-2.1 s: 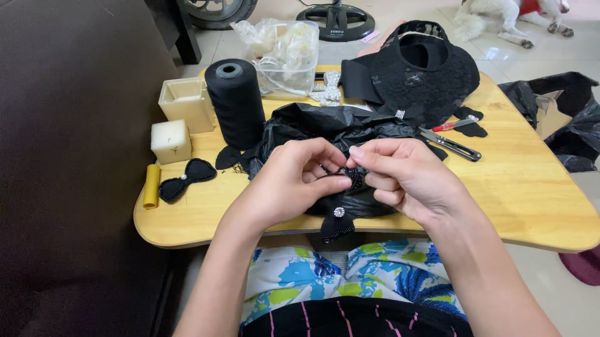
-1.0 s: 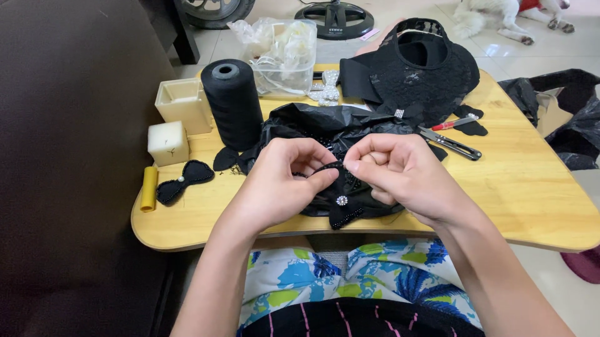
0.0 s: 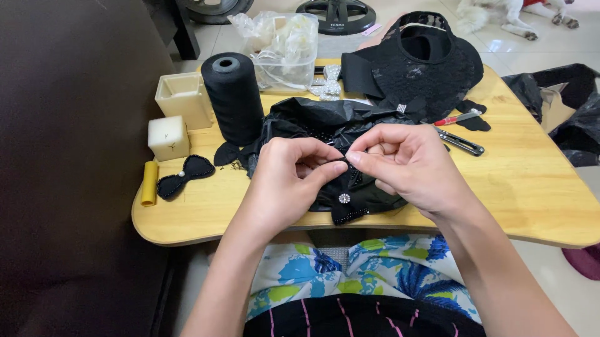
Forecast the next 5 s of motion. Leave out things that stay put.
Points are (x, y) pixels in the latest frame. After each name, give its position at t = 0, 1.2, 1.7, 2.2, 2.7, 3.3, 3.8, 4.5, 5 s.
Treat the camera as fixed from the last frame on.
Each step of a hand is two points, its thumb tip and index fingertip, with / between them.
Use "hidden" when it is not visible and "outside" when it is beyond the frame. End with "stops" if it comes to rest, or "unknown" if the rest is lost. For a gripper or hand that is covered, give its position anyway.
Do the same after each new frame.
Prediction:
black beaded bow with rhinestone center: (344, 198) (325, 188) (278, 179) (288, 178) (309, 165) (311, 163) (313, 164) (290, 166) (284, 165)
thin sewing needle: (344, 156) (357, 143) (406, 114) (368, 122) (319, 132) (317, 138) (316, 136) (315, 137) hidden
left hand: (340, 165)/(341, 160) (318, 158)/(320, 154) (268, 146)/(270, 150) (277, 146)/(279, 148) (300, 135)/(303, 136) (306, 137)/(308, 138) (307, 137)/(308, 138) (305, 137)/(307, 141) (300, 136)/(303, 139)
right hand: (354, 158)/(349, 151) (367, 146)/(365, 139) (411, 112)/(413, 114) (445, 81)/(456, 101) (325, 138)/(322, 150) (323, 144)/(322, 158) (322, 145)/(321, 159) (319, 141)/(319, 159) (316, 146)/(312, 153)

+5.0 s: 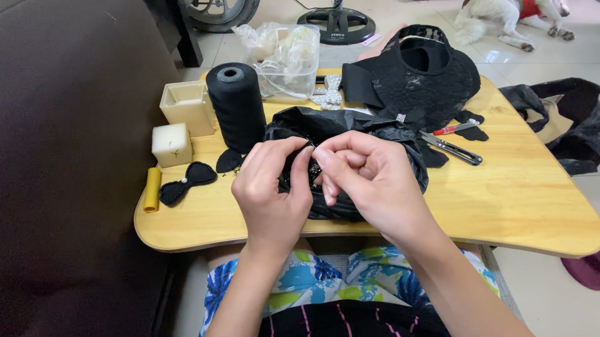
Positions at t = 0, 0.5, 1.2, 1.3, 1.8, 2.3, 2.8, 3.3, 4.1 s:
black beaded bow with rhinestone center: (287, 173) (311, 182) (307, 196) (308, 201) (293, 210) (298, 207) (316, 209) (329, 201) (340, 201)
thin sewing needle: hidden hidden (472, 94) (465, 95) (453, 88) (461, 89) (468, 94) (442, 107) hidden
left hand: (303, 145)/(306, 147) (339, 150)/(345, 147) (312, 163)/(313, 167) (311, 167)/(312, 171) (297, 176)/(300, 175) (310, 179)/(311, 184) (320, 177)/(322, 183) (334, 163)/(336, 174) (339, 167)/(346, 167)
right hand: (318, 154)/(315, 162) (347, 137)/(338, 139) (469, 99)/(470, 110) (462, 100)/(464, 114) (452, 95)/(447, 107) (460, 98)/(456, 111) (470, 96)/(464, 111) (447, 107)/(443, 120) (379, 145)/(380, 152)

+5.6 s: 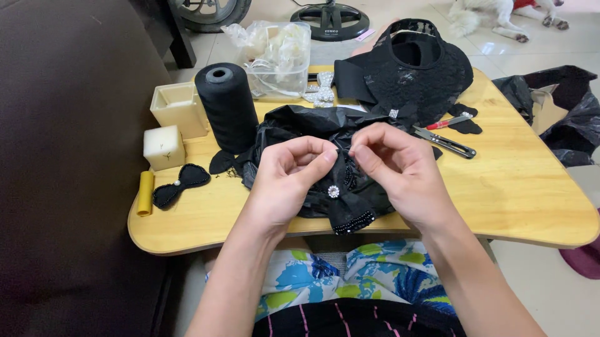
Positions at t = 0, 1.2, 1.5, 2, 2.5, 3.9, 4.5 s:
black beaded bow with rhinestone center: (334, 192) (338, 197) (339, 196) (336, 196) (273, 193) (264, 200) (265, 200)
thin sewing needle: (346, 152) (350, 155) (348, 152) hidden hidden (345, 183) (342, 183)
left hand: (334, 152)/(339, 152) (343, 157)/(349, 156) (343, 158)/(348, 155) (338, 159)/(342, 156) (272, 163)/(273, 170) (274, 173)/(274, 167) (275, 174)/(275, 167)
right hand: (354, 146)/(350, 152) (353, 150)/(349, 157) (352, 151)/(350, 150) (342, 161)/(342, 151) (427, 112)/(425, 118) (362, 191)/(354, 188) (359, 192)/(351, 187)

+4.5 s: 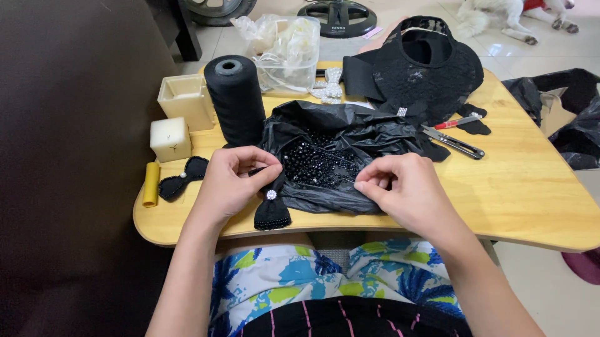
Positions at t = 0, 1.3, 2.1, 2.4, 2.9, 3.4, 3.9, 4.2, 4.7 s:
right hand: (366, 190)/(357, 184) (360, 187)/(347, 177) (376, 186)/(369, 187) (375, 188)/(367, 189) (373, 187)/(362, 181) (376, 183)/(367, 183) (373, 183)/(363, 181) (362, 179)/(346, 170) (373, 180)/(363, 179)

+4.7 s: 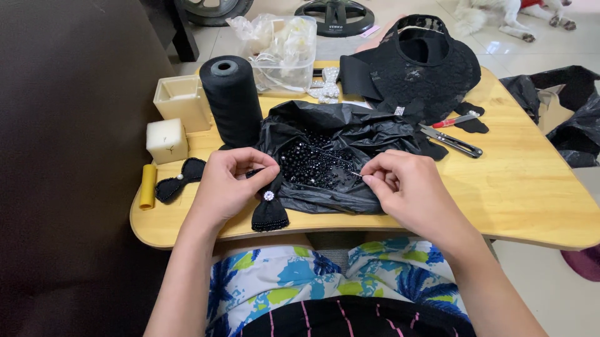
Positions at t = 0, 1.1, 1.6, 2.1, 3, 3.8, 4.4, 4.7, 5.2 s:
black beaded bow with rhinestone center: (268, 196) (269, 195) (269, 195) (273, 213) (273, 213) (306, 202) (307, 205) (326, 205) (349, 194)
thin sewing needle: (354, 173) (355, 177) (351, 177) (362, 150) hidden hidden hidden hidden hidden
left hand: (277, 170)/(279, 164) (277, 171)/(280, 164) (277, 171)/(279, 165) (285, 142)/(290, 140) (341, 169)/(342, 172) (320, 149)/(321, 155) (318, 139)/(338, 152) (325, 150)/(340, 153) (331, 176)/(339, 184)
right hand: (371, 180)/(361, 179) (374, 183)/(364, 182) (365, 176)/(349, 171) (366, 156)/(359, 144) (403, 137)/(402, 132) (396, 117)/(391, 105) (340, 166)/(342, 175) (343, 163)/(338, 167) (345, 162)/(345, 163)

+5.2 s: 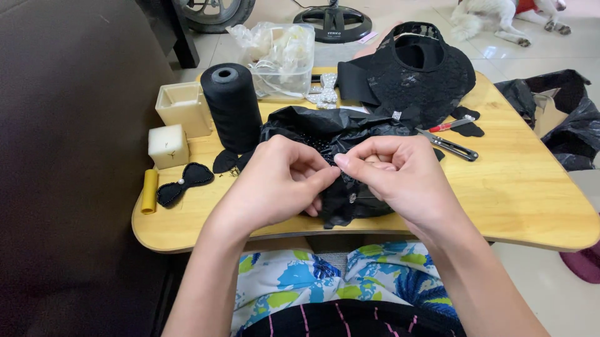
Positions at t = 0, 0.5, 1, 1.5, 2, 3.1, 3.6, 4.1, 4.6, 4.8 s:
black beaded bow with rhinestone center: (347, 197) (340, 136) (353, 127) (334, 134) (337, 130) (336, 129) (337, 127) (335, 124) (338, 129) (339, 129)
left hand: (330, 179)/(337, 187) (318, 139)/(323, 145) (324, 141)/(333, 147) (326, 151)/(332, 151) (339, 168)/(334, 149) (338, 174)/(335, 165) (335, 161)/(337, 163) stops
right hand: (343, 165)/(343, 166) (338, 145)/(340, 153) (348, 151)/(351, 153) (342, 168)/(347, 163) (339, 165)/(349, 162) (344, 160)/(353, 151) (347, 158)/(355, 147) stops

